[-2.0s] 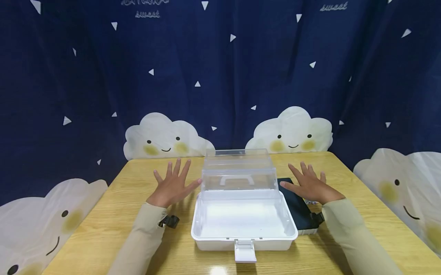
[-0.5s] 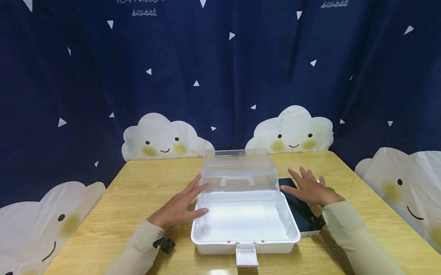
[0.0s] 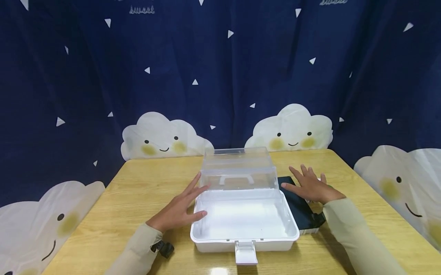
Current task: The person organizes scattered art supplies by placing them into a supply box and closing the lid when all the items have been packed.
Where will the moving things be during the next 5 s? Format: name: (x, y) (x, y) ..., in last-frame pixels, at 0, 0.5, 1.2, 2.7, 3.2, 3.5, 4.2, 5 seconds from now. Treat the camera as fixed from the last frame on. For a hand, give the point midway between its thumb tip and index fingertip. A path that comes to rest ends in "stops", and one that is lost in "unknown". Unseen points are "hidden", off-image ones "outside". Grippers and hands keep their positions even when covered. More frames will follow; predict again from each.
palette case with dark teal lid: (298, 205) (298, 205) (298, 205) (298, 205) (298, 205) (290, 201) (290, 201) (294, 196)
right hand: (288, 175) (288, 176) (289, 176) (288, 195) (286, 199) (286, 202) (286, 202) (290, 196)

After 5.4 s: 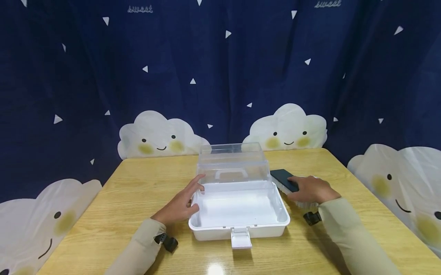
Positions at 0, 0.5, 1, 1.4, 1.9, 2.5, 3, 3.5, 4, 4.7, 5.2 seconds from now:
palette case with dark teal lid: (291, 185) (291, 179) (292, 172) (291, 164) (290, 155) (284, 152) (273, 154) (265, 159) (258, 165) (251, 173) (248, 182)
right hand: (291, 186) (293, 179) (294, 173) (296, 167) (296, 159) (292, 157) (283, 160) (276, 165) (270, 170) (266, 179) (265, 185)

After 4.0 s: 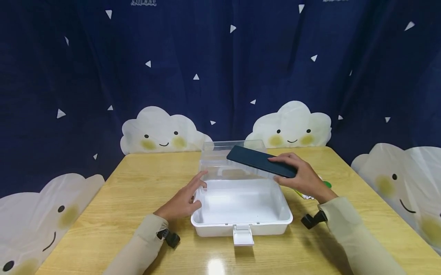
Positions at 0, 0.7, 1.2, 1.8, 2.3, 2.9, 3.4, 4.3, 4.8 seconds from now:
palette case with dark teal lid: (261, 163) (254, 171) (251, 180) (249, 188) (247, 197) (246, 200) stops
right hand: (274, 168) (270, 177) (268, 183) (267, 190) (265, 197) (262, 201) (260, 206) (261, 202) (268, 199)

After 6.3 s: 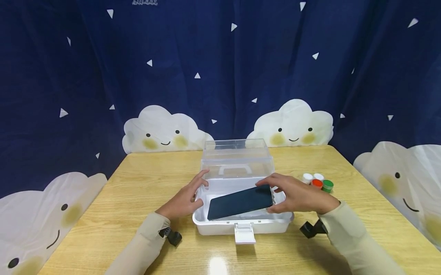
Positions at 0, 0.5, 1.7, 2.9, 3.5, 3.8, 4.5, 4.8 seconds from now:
right hand: (263, 198) (266, 200) (270, 201) (271, 199) (271, 198) (276, 193) (287, 183) (291, 181)

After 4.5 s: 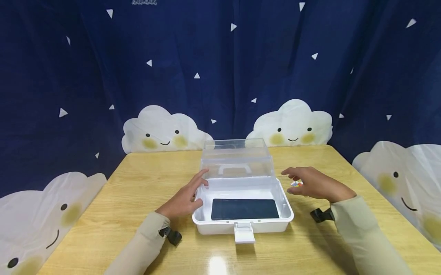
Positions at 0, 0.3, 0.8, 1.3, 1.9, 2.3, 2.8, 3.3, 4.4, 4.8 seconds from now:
right hand: (286, 183) (290, 180) (294, 181) (299, 184) (301, 187) (301, 189) (301, 190) stops

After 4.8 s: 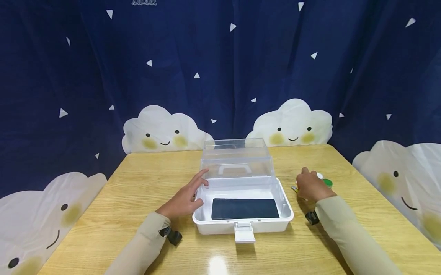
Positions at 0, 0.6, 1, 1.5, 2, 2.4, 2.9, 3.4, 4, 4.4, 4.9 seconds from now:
small yellow paint tube: (296, 190) (296, 192) (296, 192) (297, 191) (295, 183) (293, 179) (289, 174) (281, 172) (269, 169) (264, 170) (259, 171)
right hand: (303, 192) (302, 193) (302, 193) (303, 191) (299, 187) (297, 181) (294, 177) (285, 174) (274, 172) (269, 173) (265, 174)

